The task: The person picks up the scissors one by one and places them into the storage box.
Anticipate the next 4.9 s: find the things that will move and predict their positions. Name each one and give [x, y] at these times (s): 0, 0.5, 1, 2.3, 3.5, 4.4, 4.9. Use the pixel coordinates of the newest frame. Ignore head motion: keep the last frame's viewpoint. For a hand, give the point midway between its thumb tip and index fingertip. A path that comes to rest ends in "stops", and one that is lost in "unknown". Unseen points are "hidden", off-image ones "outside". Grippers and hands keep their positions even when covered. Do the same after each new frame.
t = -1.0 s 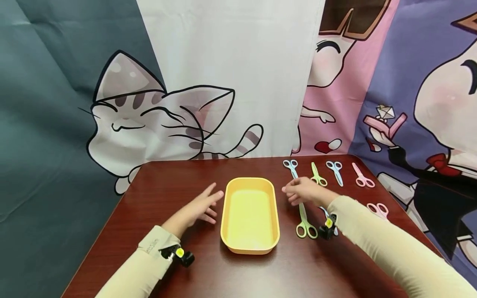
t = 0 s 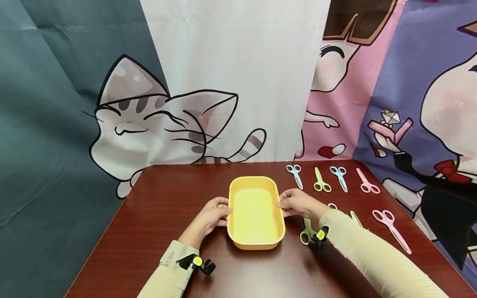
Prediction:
yellow plastic storage box: [256, 213] [257, 205] stops
small blue scissors: [296, 174] [296, 174] [296, 174] [295, 173] [290, 165] [263, 163] [254, 171]
left hand: [231, 207] [233, 200] stops
right hand: [277, 205] [277, 198] [276, 194] [299, 183] [296, 175] [271, 172] [263, 178]

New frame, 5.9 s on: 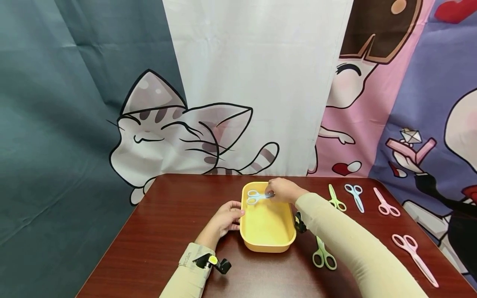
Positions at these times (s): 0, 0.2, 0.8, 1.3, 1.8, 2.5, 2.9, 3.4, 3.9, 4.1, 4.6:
right hand: [269, 200] [269, 201] [269, 203] [271, 205] [270, 205] [286, 185] [320, 184] [337, 194] [334, 200] stops

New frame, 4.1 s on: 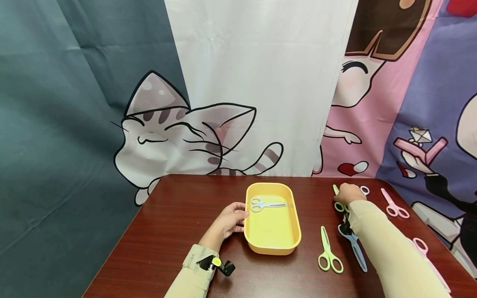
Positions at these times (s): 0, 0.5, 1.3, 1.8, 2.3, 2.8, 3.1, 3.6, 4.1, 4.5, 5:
small green scissors: [338, 199] [336, 198] [333, 193] [317, 189] [298, 188] [278, 197] [276, 206] [271, 214] [270, 216] [269, 217] [275, 218]
right hand: [341, 202] [341, 203] [331, 193] [314, 190] [295, 189] [276, 199] [271, 208] [268, 218] [268, 218] [268, 219] [293, 195]

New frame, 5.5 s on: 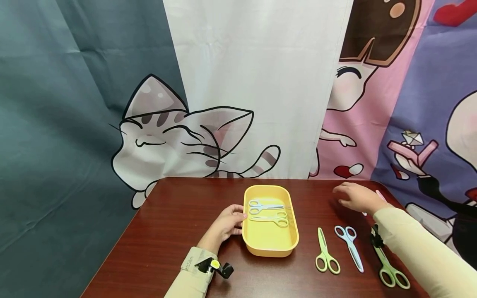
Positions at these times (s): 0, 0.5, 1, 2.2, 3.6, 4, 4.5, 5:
small blue scissors: [358, 197] [358, 197] [357, 199] [350, 204] [287, 198] [268, 212] [264, 226] [263, 232]
right hand: [338, 199] [358, 207] [364, 209] [360, 208] [296, 203] [280, 216] [274, 229] [273, 235]

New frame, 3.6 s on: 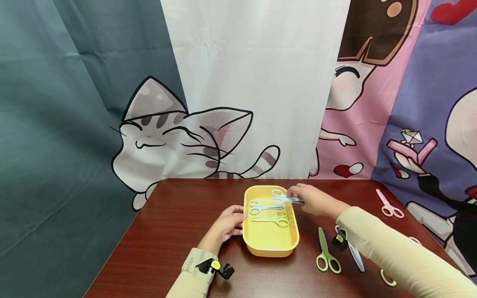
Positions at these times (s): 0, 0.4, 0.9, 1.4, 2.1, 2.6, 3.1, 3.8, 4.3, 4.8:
small blue scissors: [287, 198] [268, 212] [264, 227] [263, 233] stops
small pink scissors: [388, 205] [388, 205] [388, 205] [388, 205] [388, 205] [388, 205] [388, 205] [385, 201] [388, 204] [362, 195]
right hand: [296, 203] [280, 216] [274, 229] [274, 235] [270, 236] [277, 215] [332, 195] [385, 207] [390, 211] unknown

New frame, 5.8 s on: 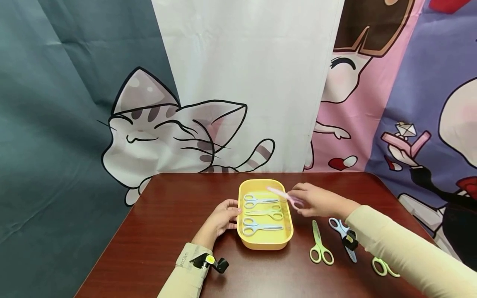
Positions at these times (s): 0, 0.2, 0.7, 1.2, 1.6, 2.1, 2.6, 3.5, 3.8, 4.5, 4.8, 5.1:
small pink scissors: [288, 197] [279, 209] [271, 227] [269, 234] stops
right hand: [293, 204] [283, 215] [275, 231] [272, 237] [270, 240] [270, 238] [269, 213] [262, 224] [263, 223] [263, 216] [267, 212] [266, 212]

